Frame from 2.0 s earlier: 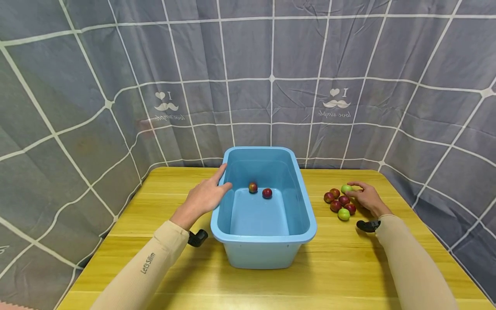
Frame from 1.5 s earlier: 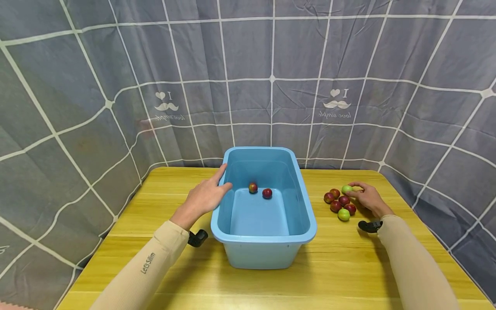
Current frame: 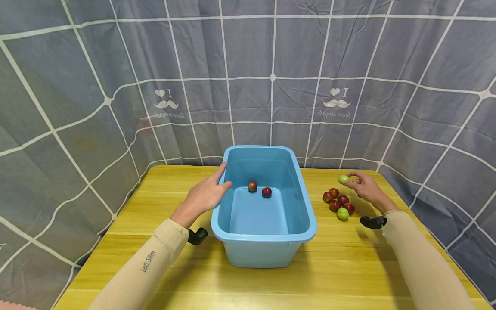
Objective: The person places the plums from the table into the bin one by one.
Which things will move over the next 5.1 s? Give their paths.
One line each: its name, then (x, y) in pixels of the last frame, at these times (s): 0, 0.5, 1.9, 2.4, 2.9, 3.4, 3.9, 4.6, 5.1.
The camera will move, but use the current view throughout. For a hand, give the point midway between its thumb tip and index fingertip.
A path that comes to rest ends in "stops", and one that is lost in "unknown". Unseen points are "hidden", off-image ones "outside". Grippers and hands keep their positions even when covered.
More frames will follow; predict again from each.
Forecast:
green plum: (343, 179) (338, 174) (323, 163) (316, 160) (306, 159) (293, 159) (279, 162) (261, 168) (253, 172)
right hand: (342, 179) (337, 174) (321, 163) (314, 160) (303, 159) (290, 160) (274, 163) (257, 170) (248, 173)

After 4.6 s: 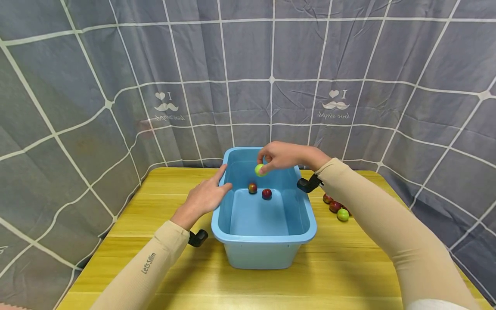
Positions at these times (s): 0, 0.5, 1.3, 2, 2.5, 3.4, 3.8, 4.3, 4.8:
green plum: (260, 170) (253, 173) (279, 204) stops
right hand: (257, 171) (248, 175) (249, 176) (256, 177) (273, 177) (307, 178) (320, 178) (330, 182) (340, 187)

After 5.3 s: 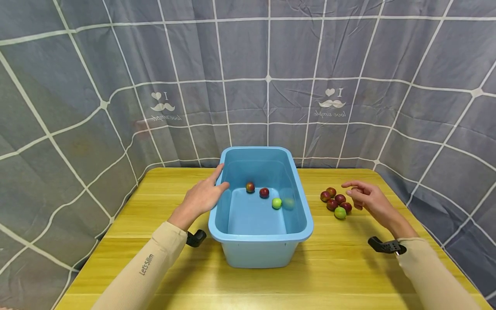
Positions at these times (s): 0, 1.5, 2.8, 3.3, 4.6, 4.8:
dark red plum: (346, 208) (346, 208) (346, 207) (347, 206) (343, 193) (341, 189)
right hand: (343, 190) (346, 202) (345, 205) (346, 205) (344, 191) (342, 187)

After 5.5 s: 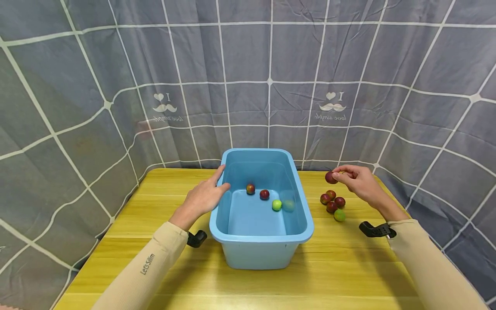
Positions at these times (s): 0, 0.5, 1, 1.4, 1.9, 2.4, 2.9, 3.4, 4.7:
dark red plum: (331, 177) (321, 171) (308, 165) (294, 165) (280, 165) (270, 170) (260, 178) (258, 185) (267, 202)
right hand: (332, 175) (321, 168) (306, 163) (292, 163) (275, 164) (264, 171) (253, 179) (251, 186) (265, 178)

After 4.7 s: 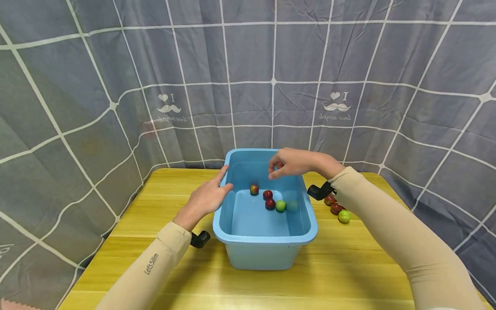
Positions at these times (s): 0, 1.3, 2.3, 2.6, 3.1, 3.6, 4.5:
right hand: (268, 179) (310, 173) (338, 179) (342, 184) (344, 191) (344, 196) (344, 200)

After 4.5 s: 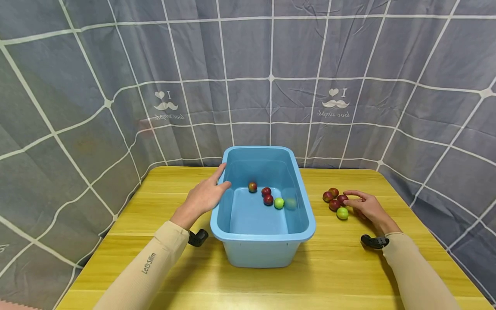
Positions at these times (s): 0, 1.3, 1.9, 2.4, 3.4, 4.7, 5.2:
dark red plum: (343, 200) (344, 200) (345, 198) (346, 195) (335, 177) (303, 163) (288, 160)
right hand: (343, 197) (344, 198) (345, 197) (346, 193) (335, 176) (303, 163) (287, 160)

